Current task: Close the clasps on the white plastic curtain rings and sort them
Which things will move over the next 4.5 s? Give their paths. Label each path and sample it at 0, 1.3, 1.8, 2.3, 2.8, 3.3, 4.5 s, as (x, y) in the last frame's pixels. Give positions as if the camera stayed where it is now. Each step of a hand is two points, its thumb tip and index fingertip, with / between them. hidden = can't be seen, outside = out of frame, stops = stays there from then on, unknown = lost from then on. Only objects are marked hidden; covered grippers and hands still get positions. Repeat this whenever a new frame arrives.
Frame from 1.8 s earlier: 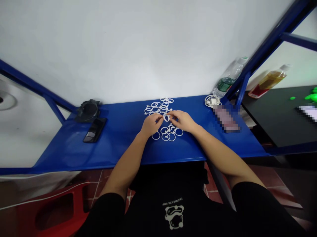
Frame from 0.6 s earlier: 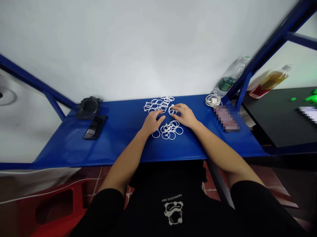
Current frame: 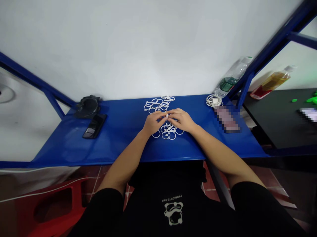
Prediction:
white plastic curtain ring: hidden (173, 112) (168, 112) (169, 113) (169, 115) (169, 119) hidden
white plastic curtain ring: hidden (152, 111) (152, 111) (152, 111) (152, 111) (153, 111) (167, 118)
left hand: (166, 117)/(168, 115) (167, 122)/(168, 122) (167, 119)/(168, 119) (167, 118)/(168, 119) (168, 119)/(168, 122) (156, 113)/(157, 110) (167, 117)/(167, 117)
right hand: (168, 119)/(165, 120) (177, 114)/(174, 112) (168, 117)/(169, 117) (169, 117)/(168, 117) (169, 119)/(169, 120) (172, 117)/(170, 118) (169, 117)/(167, 118)

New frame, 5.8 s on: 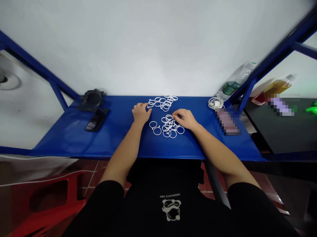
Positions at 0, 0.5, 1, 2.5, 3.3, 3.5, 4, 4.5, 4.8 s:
white plastic curtain ring: (150, 106) (150, 106) (149, 105) (170, 114) (169, 118) (169, 118) hidden hidden hidden
white plastic curtain ring: hidden hidden hidden (165, 108) (165, 108) (165, 108) (166, 112) (168, 112) (169, 116)
left hand: (151, 109)/(149, 105) (153, 109)/(151, 107) (151, 106)/(152, 105) (170, 115)/(170, 116) (165, 112)/(165, 114) (164, 113)/(163, 109) (164, 114)/(164, 114) (166, 112)/(167, 110) (170, 114)/(169, 113)

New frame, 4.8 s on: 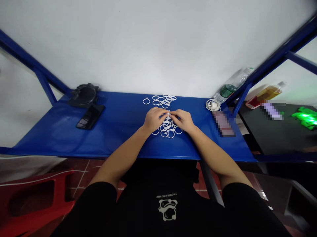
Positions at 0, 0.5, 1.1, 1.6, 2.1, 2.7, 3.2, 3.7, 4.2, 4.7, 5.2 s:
white plastic curtain ring: hidden hidden hidden (171, 107) (174, 110) (171, 112) (170, 117) (179, 117) (179, 117) hidden hidden
white plastic curtain ring: hidden hidden hidden hidden (164, 106) (164, 106) (164, 106) (164, 106) (163, 111) (166, 110) (172, 118)
left hand: (169, 114)/(168, 113) (169, 113)/(167, 115) (163, 111)/(163, 110) (168, 117)/(167, 116) (167, 117)/(165, 113) (169, 115)/(170, 113) (170, 115)/(169, 116) (162, 109)/(164, 106) (162, 114)/(166, 111) (165, 110)/(165, 106) (169, 116)/(171, 115)
right hand: (170, 116)/(168, 114) (171, 115)/(168, 115) (167, 112)/(165, 106) (171, 111)/(169, 108) (172, 112)/(171, 106) (171, 113)/(169, 112) (170, 116)/(168, 117) (176, 109)/(177, 111) (175, 110)/(175, 106) (169, 115)/(168, 109) (171, 116)/(169, 116)

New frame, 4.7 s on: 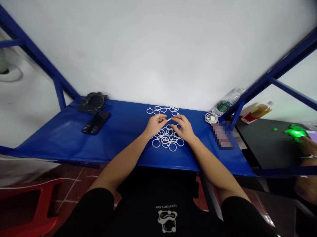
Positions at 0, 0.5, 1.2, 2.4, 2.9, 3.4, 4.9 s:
white plastic curtain ring: (169, 120) (173, 128) (171, 127) hidden hidden hidden hidden
white plastic curtain ring: (175, 113) (175, 113) (175, 113) hidden (168, 114) (173, 117) (170, 127)
left hand: (167, 121)/(167, 117) (171, 126)/(172, 125) (170, 124)/(172, 125) (172, 129)/(172, 129) (172, 132)/(172, 131) (172, 128)/(172, 125) (170, 124)/(168, 126)
right hand: (171, 125)/(170, 119) (173, 126)/(170, 126) (172, 125)/(171, 126) (169, 112)/(167, 108) (168, 115)/(167, 111) (173, 119)/(172, 115) (172, 126)/(167, 124)

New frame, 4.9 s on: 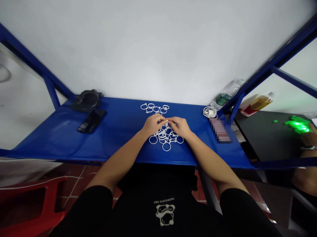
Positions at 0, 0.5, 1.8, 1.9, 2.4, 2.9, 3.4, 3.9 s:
white plastic curtain ring: (163, 111) (163, 111) (166, 117) (167, 118) (167, 120) stops
left hand: (166, 120)/(165, 122) (167, 120)/(165, 123) (165, 118)/(165, 119) (166, 120)/(166, 120) (166, 121)/(166, 122) (167, 121)/(166, 123) (150, 113)/(147, 111) (153, 109)/(154, 108)
right hand: (168, 121)/(164, 120) (169, 122)/(165, 122) (168, 121)/(167, 120) (168, 121)/(167, 120) (168, 122)/(165, 120) (169, 121)/(166, 122) (172, 118)/(171, 113) (171, 119)/(169, 115)

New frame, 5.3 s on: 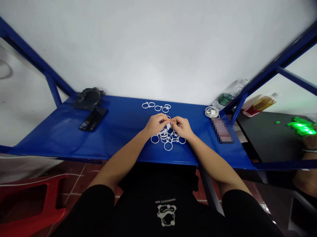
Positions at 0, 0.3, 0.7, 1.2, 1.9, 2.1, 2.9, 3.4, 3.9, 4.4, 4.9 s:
white plastic curtain ring: (165, 110) (165, 110) (165, 110) (170, 111) (170, 120) (170, 120) (171, 123) (172, 123) (172, 123) (172, 123) hidden
white plastic curtain ring: (167, 107) (167, 107) (167, 107) (166, 111) (167, 111) (167, 111) (167, 111) (167, 111) (166, 113) (165, 111) (171, 114)
left hand: (169, 120)/(169, 122) (166, 119)/(166, 121) (167, 124)/(168, 124) (168, 124)/(169, 124) (169, 120)/(169, 121) (169, 120)/(169, 122) (167, 119)/(167, 118) (169, 124)/(168, 120) (170, 124)/(169, 121) (167, 117)/(170, 115) (167, 118)/(168, 118)
right hand: (170, 122)/(170, 123) (170, 121)/(168, 121) (171, 113)/(168, 112) (172, 111)/(168, 106) (171, 121)/(168, 120) (171, 121)/(169, 120) (173, 118)/(172, 118) (174, 112)/(172, 109) (171, 114)/(170, 111) (170, 113)/(170, 114) (167, 119)/(169, 120)

